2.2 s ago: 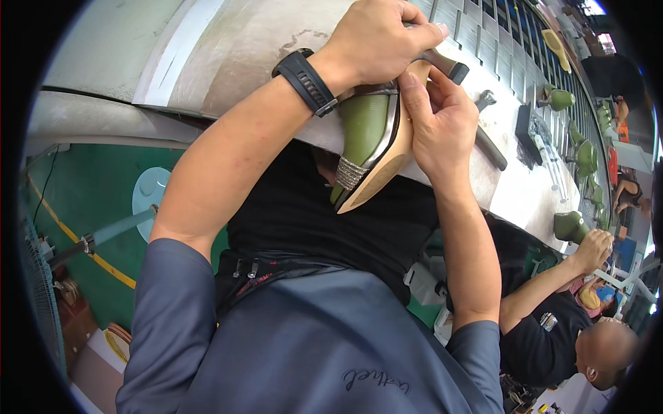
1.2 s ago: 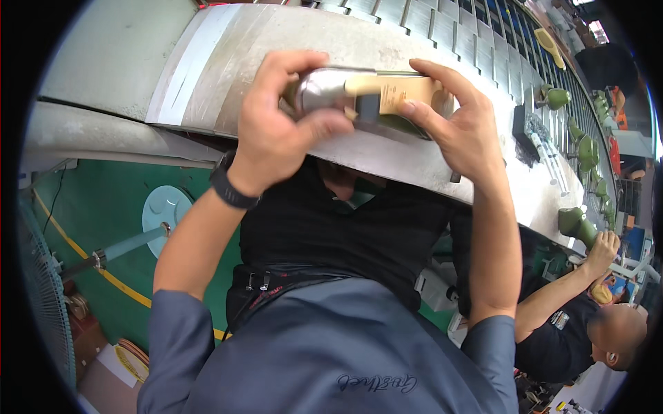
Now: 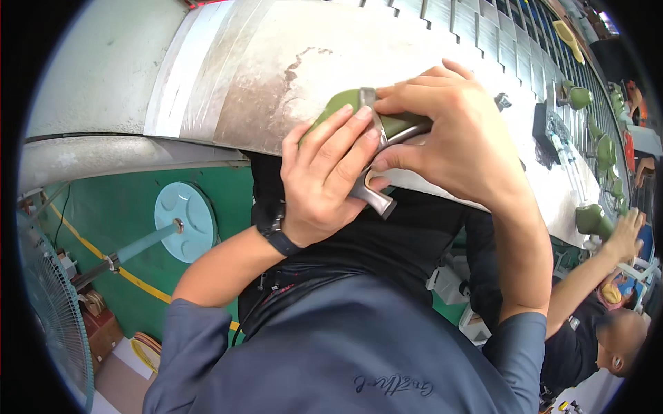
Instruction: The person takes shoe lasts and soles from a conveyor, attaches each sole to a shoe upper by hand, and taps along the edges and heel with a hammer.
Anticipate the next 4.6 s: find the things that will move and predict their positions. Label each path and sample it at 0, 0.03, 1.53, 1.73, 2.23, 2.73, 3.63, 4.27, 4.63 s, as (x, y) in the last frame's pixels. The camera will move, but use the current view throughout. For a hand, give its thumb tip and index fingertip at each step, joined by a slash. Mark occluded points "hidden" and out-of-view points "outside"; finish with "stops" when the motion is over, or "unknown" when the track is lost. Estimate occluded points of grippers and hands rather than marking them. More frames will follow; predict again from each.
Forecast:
silver heeled shoe with tan sole on green last: (378, 126) (379, 125) (415, 104) (419, 103) (418, 105) (420, 102) (402, 94) (433, 44) (504, 109)
dark cobbler's hammer: (502, 101) (502, 101) (519, 102) (520, 77) (519, 105) (459, 187) (443, 187) (506, 166) (569, 280)
left hand: (381, 172)/(377, 125) (386, 176)/(379, 124) (406, 125)/(435, 57) (405, 125)/(437, 56) (406, 125)/(439, 55) (412, 134)/(440, 53) (390, 101)/(394, 67) (469, 100)/outside (513, 142)/(554, 67)
right hand: (393, 157)/(385, 96) (394, 150)/(390, 88) (487, 87)/(478, 74) (493, 58)/(477, 53) (484, 93)/(477, 78) (425, 160)/(448, 131) (408, 178)/(418, 144) (485, 142)/(478, 133) (526, 317)/(571, 222)

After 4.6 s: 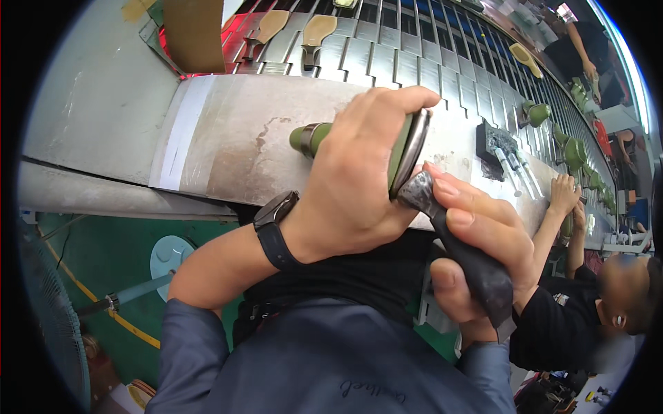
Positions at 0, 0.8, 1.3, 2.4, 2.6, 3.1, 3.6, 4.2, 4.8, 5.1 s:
silver heeled shoe with tan sole on green last: (399, 145) (329, 167) (325, 164) (325, 164) (330, 166) (335, 174) (334, 172) (331, 161) (333, 155) (289, 140)
dark cobbler's hammer: (471, 259) (433, 247) (413, 229) (410, 247) (421, 203) (407, 145) (400, 118) (424, 219) (434, 163) (417, 171)
left hand: (419, 167)/(431, 97) (379, 244)/(347, 194) (347, 210)/(341, 186) (345, 207)/(346, 189) (350, 208)/(350, 193) (356, 219)/(355, 209) (357, 215)/(353, 203) (353, 207)/(354, 191) (364, 224)/(341, 178) (229, 179)/(254, 154)
right hand: (430, 293)/(458, 211) (400, 250)/(399, 222) (399, 221)/(387, 208) (378, 254)/(378, 225) (392, 208)/(389, 189) (380, 145)/(378, 139) (366, 127)/(366, 129) (385, 225)/(381, 204) (407, 162)/(400, 147) (410, 177)/(398, 157)

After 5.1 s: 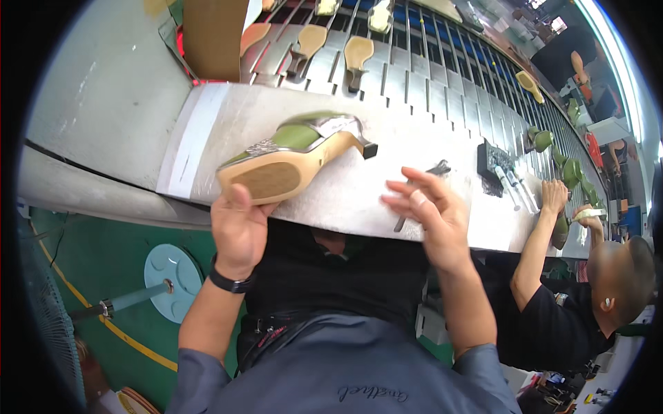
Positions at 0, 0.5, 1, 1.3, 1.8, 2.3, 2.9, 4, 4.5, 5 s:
silver heeled shoe with tan sole on green last: (295, 153) (423, 97) (464, 82) stops
tan sole with silver heel: (356, 60) (356, 60) (356, 60) (366, 60) (370, 95) (367, 92) (360, 93) (402, 137) (386, 133) (389, 139)
silver shoe upper on green last: (380, 17) (380, 17) (380, 17) (380, 17) (380, 17) (388, 11) (277, 93) (273, 130) (273, 131) (269, 137)
left hand: (238, 189)/(261, 165) (292, 178)/(287, 159) (287, 178)/(282, 163) (290, 178)/(285, 163) (359, 57)/(349, 43) (394, 28)/(365, 8) (267, 141)/(239, 80) (257, 162)/(229, 134) (258, 163)/(230, 134) (234, 169)/(211, 147)
right hand: (414, 191)/(401, 172) (444, 100)/(431, 98) (379, 66)/(388, 54) (369, 70)/(378, 70) (381, 116)/(381, 108) (369, 124)/(374, 113) (378, 111)/(381, 111) (410, 162)/(421, 138) (397, 129)/(390, 170) (389, 162)/(396, 150)

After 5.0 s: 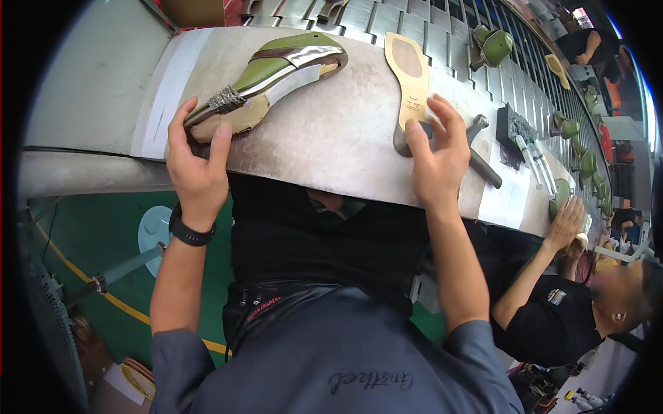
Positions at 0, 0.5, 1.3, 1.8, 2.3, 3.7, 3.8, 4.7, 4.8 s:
tan sole with silver heel: (412, 93) (420, 151) (464, 223) (423, 256) (428, 251) (488, 195) (490, 193) (382, 291) (367, 278)
silver shoe upper on green last: (269, 81) (216, 83) (386, 134) (488, 234) (464, 201) (433, 187) (434, 187) (368, 249) (362, 251)
left hand: (225, 120)/(198, 96) (173, 46)/(170, 16) outside (489, 297)/(473, 99) (481, 271)/(479, 118) (512, 69)/(512, 54) (517, 85)/(514, 55) (386, 254)/(327, 234) (361, 240)/(320, 215)
right hand: (412, 119)/(420, 107) (434, 209)/(430, 192) (456, 235)/(439, 214) (424, 241)/(379, 231) (432, 249)/(382, 234) (506, 166)/(455, 151) (508, 166)/(457, 151) (346, 288)/(356, 279) (336, 288)/(351, 278)

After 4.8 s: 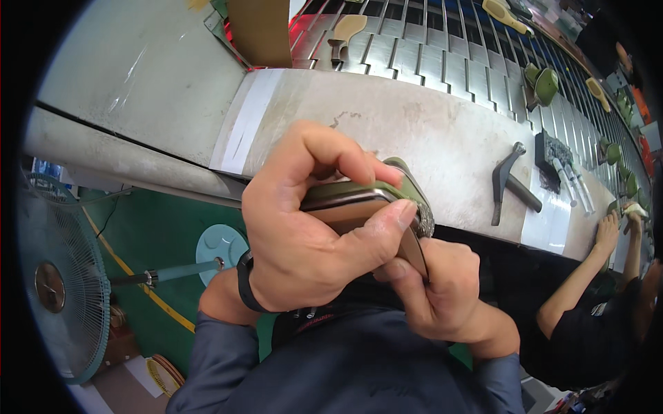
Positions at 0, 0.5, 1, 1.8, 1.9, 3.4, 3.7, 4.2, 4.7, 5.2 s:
tan sole with silver heel: (399, 240) (347, 214) (356, 216) (419, 204) (417, 206) (437, 195) (438, 195) (437, 197) (434, 198) (428, 201)
silver shoe upper on green last: (385, 188) (370, 180) (381, 183) (392, 197) (393, 199) (416, 189) (415, 191) (414, 192) (411, 193) (415, 176)
left hand: (391, 198)/(363, 168) (299, 147)/(294, 136) (310, 152)/(304, 135) (350, 98)/(402, 127) (363, 104)/(408, 130) (449, 103)/(443, 112) (451, 102)/(444, 110) (444, 101)/(438, 113) (442, 100)/(438, 112) (403, 216)/(393, 166)
right hand: (378, 264)/(392, 259) (374, 221)/(391, 225) (388, 222)/(414, 220) (456, 244)/(465, 218) (455, 238)/(465, 210) (436, 159)/(446, 169) (430, 167)/(449, 178) (426, 155)/(435, 137) (414, 170)/(422, 156) (447, 197)/(457, 143)

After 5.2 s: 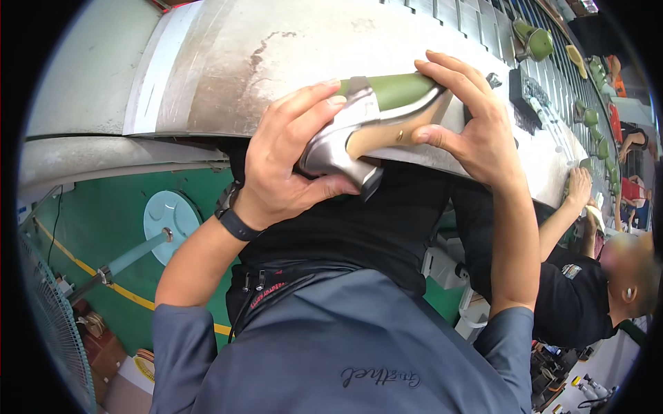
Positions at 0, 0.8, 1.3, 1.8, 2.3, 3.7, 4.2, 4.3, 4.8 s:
dark cobbler's hammer: (494, 81) (494, 81) (494, 81) (494, 81) (473, 120) (511, 33) (500, 117) (484, 138) (458, 155)
tan sole with silver heel: (388, 137) (381, 146) (384, 144) (403, 121) (394, 126) (425, 103) (385, 176) (385, 176) (391, 136)
silver shoe upper on green last: (368, 103) (371, 108) (369, 108) (383, 86) (394, 89) (418, 84) (423, 85) (425, 86) (396, 88)
left hand: (354, 160)/(337, 90) (359, 170)/(361, 119) (361, 174)/(360, 124) (389, 196)/(362, 100) (414, 113)/(406, 50) (416, 113)/(426, 30) (417, 116)/(423, 32) (420, 115)/(425, 31) (412, 83)/(405, 58)
right hand: (412, 130)/(424, 63) (388, 150)/(404, 71) (383, 147)/(408, 77) (433, 94)/(465, 49) (486, 131)/(476, 96) (478, 19)/(465, 23) (457, 114)/(467, 87) (441, 131)/(457, 102) (416, 149)/(432, 117)

